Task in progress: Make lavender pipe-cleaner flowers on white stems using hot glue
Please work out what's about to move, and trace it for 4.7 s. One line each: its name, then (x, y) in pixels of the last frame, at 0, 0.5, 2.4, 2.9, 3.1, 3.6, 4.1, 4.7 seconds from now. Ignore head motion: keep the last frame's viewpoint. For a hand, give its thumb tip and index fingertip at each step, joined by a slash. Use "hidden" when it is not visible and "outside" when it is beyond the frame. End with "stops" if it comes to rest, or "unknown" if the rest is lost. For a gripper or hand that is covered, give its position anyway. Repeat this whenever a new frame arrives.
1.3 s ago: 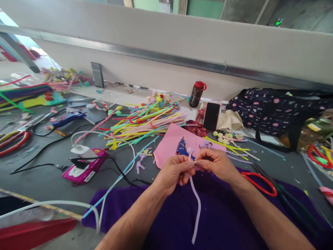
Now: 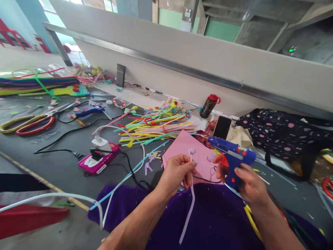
lavender pipe-cleaner flower on a pale stem: (192, 187) (190, 187) (189, 188) (189, 188) (189, 185) (192, 194) (195, 199) (193, 192)
blue hot glue gun: (233, 156) (228, 170) (221, 171) (228, 165) (231, 163) (198, 159) stops
left hand: (197, 162)/(193, 168) (196, 159)/(192, 165) (196, 162)/(192, 165) (195, 161)/(192, 165) (193, 159)/(191, 165) (201, 169)/(197, 175) (206, 174)/(203, 180) (206, 179)/(204, 186)
right hand: (232, 167)/(218, 163) (233, 187)/(222, 184) (224, 187)/(222, 191) unknown

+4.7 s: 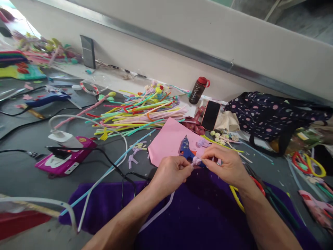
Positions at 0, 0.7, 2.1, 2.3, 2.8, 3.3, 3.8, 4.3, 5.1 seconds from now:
lavender pipe-cleaner flower on a pale stem: (180, 182) (178, 183) (175, 192) (176, 193) (176, 191) (175, 191) (181, 189) (186, 189) (177, 190)
left hand: (193, 167)/(191, 175) (192, 170)/(191, 178) (195, 170)/(195, 178) (196, 172)/(196, 179) (195, 170)/(195, 177) (195, 167)/(194, 176) (196, 165)/(193, 172) (200, 167)/(196, 164) (194, 162)/(192, 154)
right hand: (205, 160)/(202, 163) (202, 162)/(198, 164) (202, 180)/(195, 156) (200, 180)/(195, 162) (201, 172)/(196, 164) (200, 171)/(197, 164) (202, 177)/(197, 151) (204, 168)/(200, 154) (198, 161)/(197, 153)

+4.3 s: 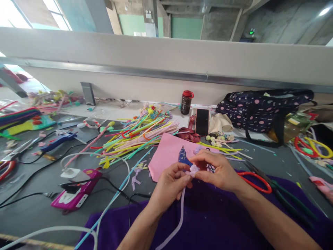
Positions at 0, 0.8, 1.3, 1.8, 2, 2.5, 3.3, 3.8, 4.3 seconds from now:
lavender pipe-cleaner flower on a pale stem: (183, 199) (176, 202) (176, 204) (175, 206) (174, 207) (169, 197) (187, 199) (188, 198) (185, 203)
left hand: (193, 175)/(191, 172) (188, 172)/(187, 164) (189, 173)/(189, 166) (189, 174)/(189, 167) (189, 172)/(186, 164) (181, 166)/(178, 156) (183, 167)/(183, 170) (180, 166)/(184, 169) (179, 165)/(182, 168)
right hand: (195, 175)/(190, 164) (191, 169)/(189, 162) (190, 169)/(188, 165) (190, 169)/(187, 167) (191, 169)/(187, 165) (186, 171)/(187, 179) (178, 181)/(182, 191) (179, 182)/(185, 192) (179, 186)/(187, 195)

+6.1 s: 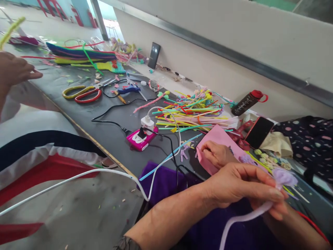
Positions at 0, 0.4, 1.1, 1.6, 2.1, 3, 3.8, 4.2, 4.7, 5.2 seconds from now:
lavender pipe-cleaner flower on a pale stem: hidden (252, 215) (236, 198) (240, 198) (239, 200) (243, 204) (240, 202) (241, 204) (238, 202) (235, 198)
small bent lavender pipe-cleaner piece: (186, 147) (185, 146) (217, 161) (247, 174) (248, 176) (255, 181) (252, 178) (256, 182) (253, 180) (255, 178)
right hand: (205, 151)/(200, 152) (189, 149)/(186, 150) (249, 165)/(247, 164) (252, 177)/(249, 178) (253, 180)/(250, 181) (263, 183)/(259, 185) (258, 180)/(254, 182) (261, 182)/(256, 184) (258, 179)/(253, 183) (262, 180)/(258, 182)

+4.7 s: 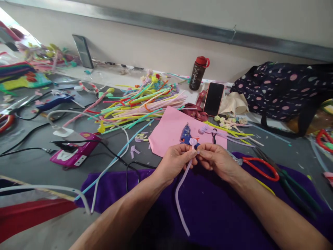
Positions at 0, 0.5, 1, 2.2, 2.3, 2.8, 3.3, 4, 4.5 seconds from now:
lavender pipe-cleaner flower on a pale stem: (181, 183) (176, 180) (181, 183) (177, 181) (177, 181) (179, 180) (174, 176) (169, 187) (180, 183)
left hand: (199, 150)/(196, 157) (193, 148)/(189, 152) (194, 150)/(186, 153) (190, 145)/(190, 149) (189, 145)/(190, 149) (188, 146)/(191, 151) (191, 147)/(194, 153) (193, 148)/(197, 156) (196, 151)/(196, 159)

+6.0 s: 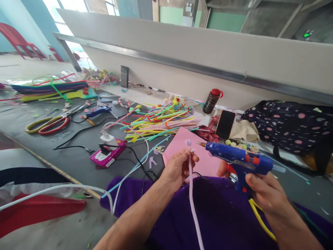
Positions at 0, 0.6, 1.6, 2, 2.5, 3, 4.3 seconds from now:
lavender pipe-cleaner flower on a pale stem: (191, 192) (200, 187) (199, 187) (199, 186) (199, 187) (200, 187) (199, 195)
blue hot glue gun: (240, 160) (223, 160) (220, 160) (221, 160) (220, 161) (222, 161) (200, 153)
small bent lavender pipe-cleaner piece: (193, 151) hidden hidden hidden hidden hidden (204, 160)
left hand: (192, 150)/(194, 155) (193, 150)/(195, 158) (194, 151)/(195, 158) (193, 150)/(195, 158) (193, 150)/(195, 158) (194, 150)/(195, 158) (200, 158)/(202, 166)
right hand: (244, 173)/(227, 169) (227, 175)/(220, 178) (223, 174)/(222, 181) (225, 175)/(222, 181) (223, 175)/(221, 181) (224, 176)/(222, 181) (208, 166)/(207, 158)

